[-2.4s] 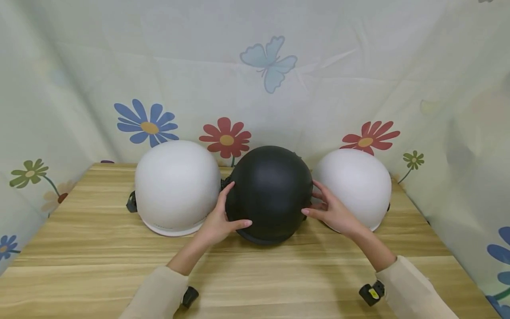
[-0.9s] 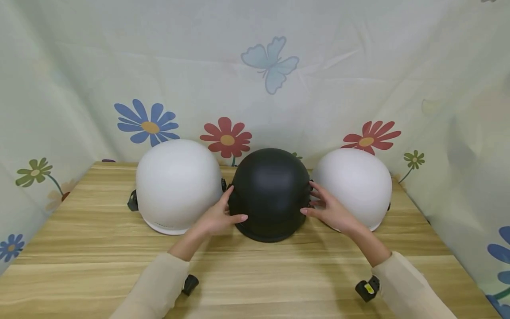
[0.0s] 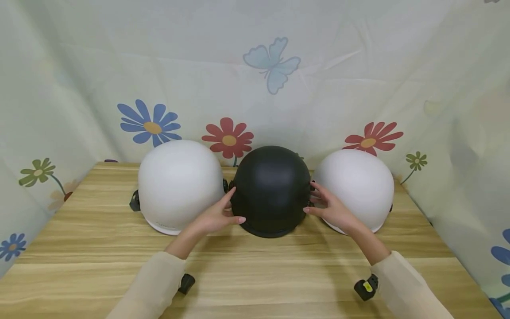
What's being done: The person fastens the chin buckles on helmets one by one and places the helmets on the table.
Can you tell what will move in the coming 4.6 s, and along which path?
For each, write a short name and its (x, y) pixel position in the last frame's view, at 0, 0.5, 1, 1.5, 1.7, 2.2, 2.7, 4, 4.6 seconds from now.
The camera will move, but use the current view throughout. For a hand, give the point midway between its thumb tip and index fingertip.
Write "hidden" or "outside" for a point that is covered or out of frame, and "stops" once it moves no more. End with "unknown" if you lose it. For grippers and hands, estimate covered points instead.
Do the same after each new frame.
left hand: (235, 200) (226, 208) (202, 223) (165, 222) (153, 219) (143, 210) (143, 210) (143, 210) (135, 205)
right hand: (301, 194) (298, 207) (280, 215) (264, 220) (256, 220) (240, 216) (222, 204) (208, 197) (207, 195)

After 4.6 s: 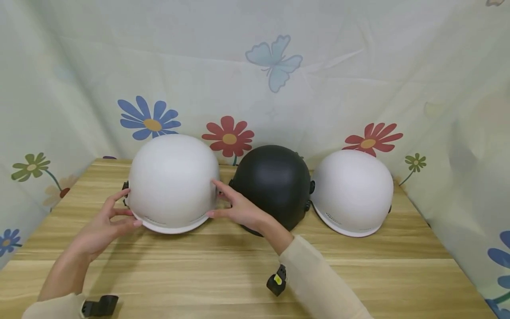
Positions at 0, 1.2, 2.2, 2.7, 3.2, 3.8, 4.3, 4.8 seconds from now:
white helmet with red buckle: (174, 183) (171, 175) (180, 183) (181, 182) (185, 182) (182, 183) stops
left hand: (134, 203) (135, 184) (152, 191) (160, 196) (173, 205) (189, 221) (188, 221) (176, 212)
right hand: (206, 193) (212, 193) (214, 195) (216, 192) (220, 190) (225, 186) (221, 190) (224, 193)

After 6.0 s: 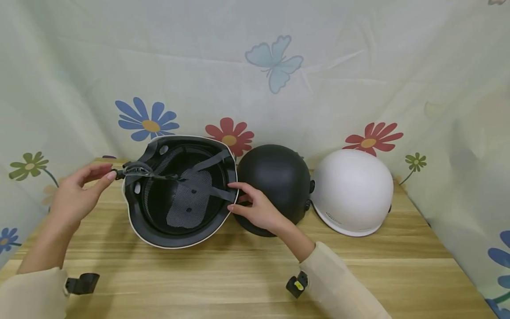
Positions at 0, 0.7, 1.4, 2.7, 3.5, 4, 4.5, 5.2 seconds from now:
left hand: (113, 169) (122, 163) (129, 171) (126, 162) (125, 162) (122, 163) (111, 160) (109, 159)

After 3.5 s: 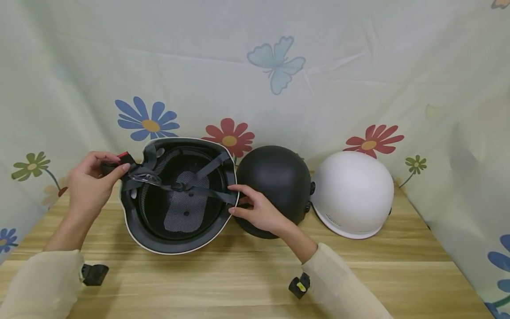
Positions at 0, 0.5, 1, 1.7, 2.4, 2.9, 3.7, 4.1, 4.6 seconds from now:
left hand: (124, 162) (121, 162) (109, 159) (107, 159) (121, 169) (125, 174) (129, 179) (126, 180) (125, 184)
right hand: (225, 199) (226, 199) (225, 199) (225, 199) (225, 198) (225, 198) (227, 189) (226, 183) (207, 192)

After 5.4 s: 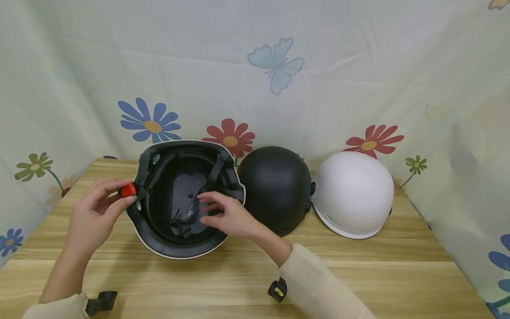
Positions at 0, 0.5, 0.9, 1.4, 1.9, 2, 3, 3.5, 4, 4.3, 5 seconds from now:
left hand: (130, 192) (133, 195) (133, 196) (133, 196) (133, 195) (133, 195) (133, 193) (132, 193) (137, 193) (140, 192) (159, 193)
right hand: (196, 209) (187, 220) (181, 222) (177, 221) (180, 223) (180, 222) (200, 211) (208, 206) (211, 205) stops

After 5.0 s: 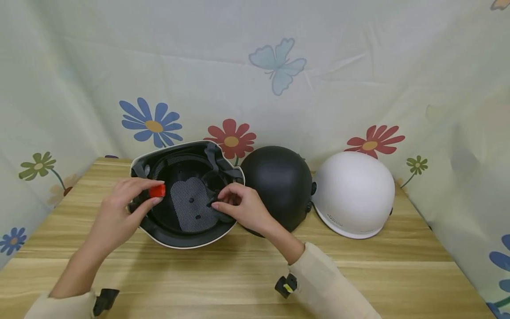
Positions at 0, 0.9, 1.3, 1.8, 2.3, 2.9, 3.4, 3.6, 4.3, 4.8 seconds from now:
left hand: (160, 193) (171, 196) (173, 199) (177, 202) (179, 204) (173, 205) (174, 204) (174, 203) (174, 200) (173, 205)
right hand: (213, 203) (215, 202) (211, 202) (201, 208) (196, 209) (199, 207) (197, 207) (197, 207) (189, 206) (204, 202)

